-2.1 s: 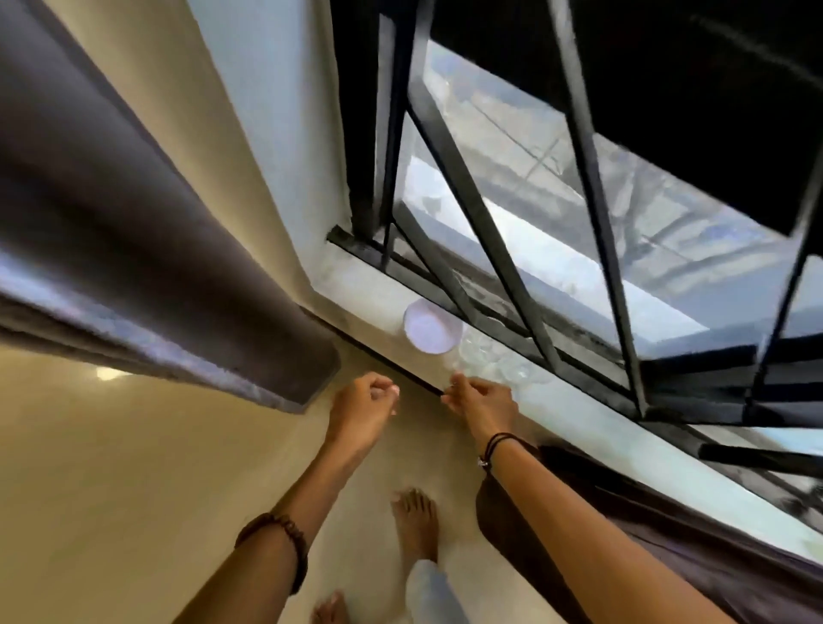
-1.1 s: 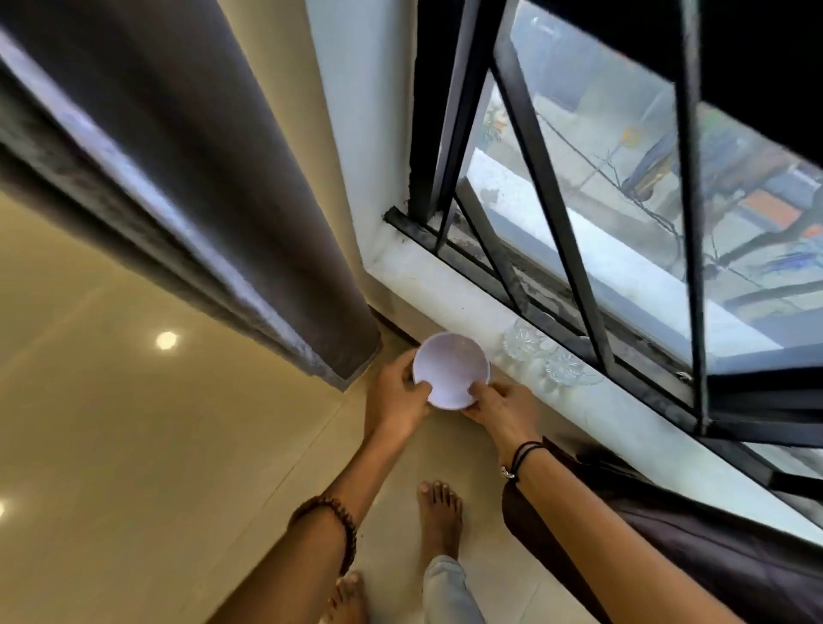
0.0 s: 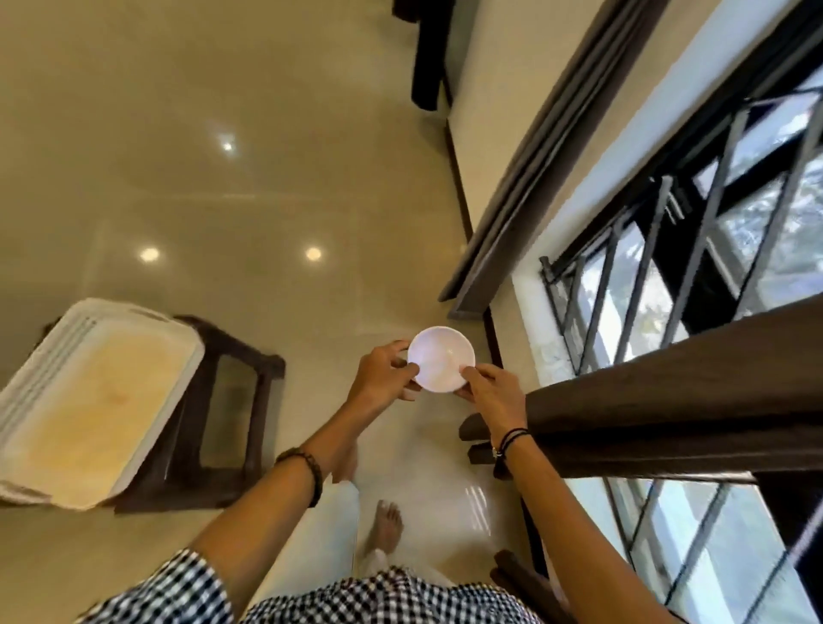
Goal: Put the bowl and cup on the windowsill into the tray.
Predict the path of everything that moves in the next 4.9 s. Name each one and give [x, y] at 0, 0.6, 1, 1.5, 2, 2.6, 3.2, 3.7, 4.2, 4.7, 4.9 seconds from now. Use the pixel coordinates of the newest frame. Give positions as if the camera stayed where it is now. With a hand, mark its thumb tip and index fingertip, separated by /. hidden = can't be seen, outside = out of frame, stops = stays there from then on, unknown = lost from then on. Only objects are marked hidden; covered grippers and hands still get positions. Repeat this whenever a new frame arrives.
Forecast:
small lavender bowl: [441, 359] [248, 409] [98, 394] [80, 361] [96, 350] stops
left hand: [415, 370]/[411, 343] [219, 433]/[214, 415] [58, 412]/[62, 401] [50, 372]/[58, 368] [62, 356]/[69, 354] [102, 360]/[106, 355] [381, 331]/[387, 332] [503, 325]/[508, 329] [522, 327]/[524, 329] [539, 351]/[551, 335] [542, 355]/[557, 341]
right hand: [462, 369]/[460, 369] [280, 405]/[283, 406] [127, 391]/[137, 388] [103, 361]/[107, 367] [115, 353]/[125, 355] [132, 366]/[135, 368] [411, 349]/[409, 350] [551, 356]/[547, 358] [546, 351]/[543, 352] [541, 354]/[562, 364] [541, 357]/[557, 358]

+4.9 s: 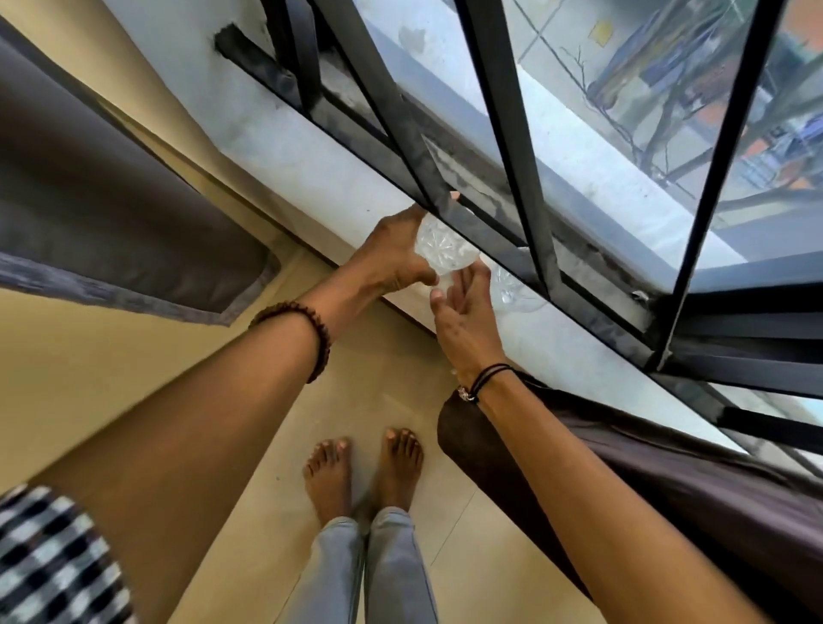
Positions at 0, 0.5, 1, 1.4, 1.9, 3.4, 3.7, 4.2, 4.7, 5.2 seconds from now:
clear cut-glass cup: [446, 241] [396, 306] outside hidden hidden outside outside stops
left hand: [436, 283]/[435, 218] [421, 350]/[389, 277] outside unknown
right hand: [436, 291]/[463, 257] [422, 339]/[415, 298] outside unknown

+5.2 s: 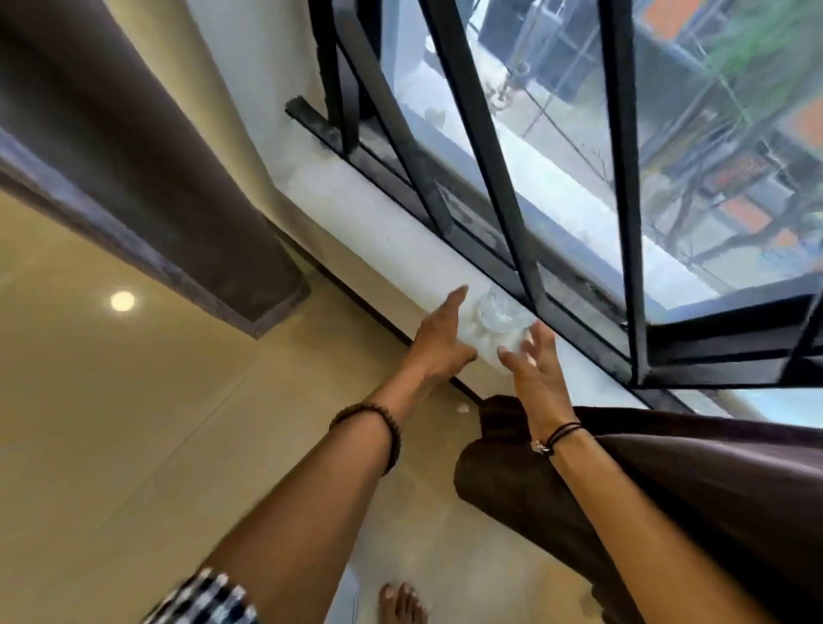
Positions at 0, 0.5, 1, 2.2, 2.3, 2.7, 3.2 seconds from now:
clear cut-glass cup: [500, 310] [496, 330] outside hidden hidden hidden hidden
left hand: [473, 354]/[465, 288] [503, 365]/[488, 309] outside unknown
right hand: [500, 350]/[520, 324] [487, 368]/[502, 326] outside unknown

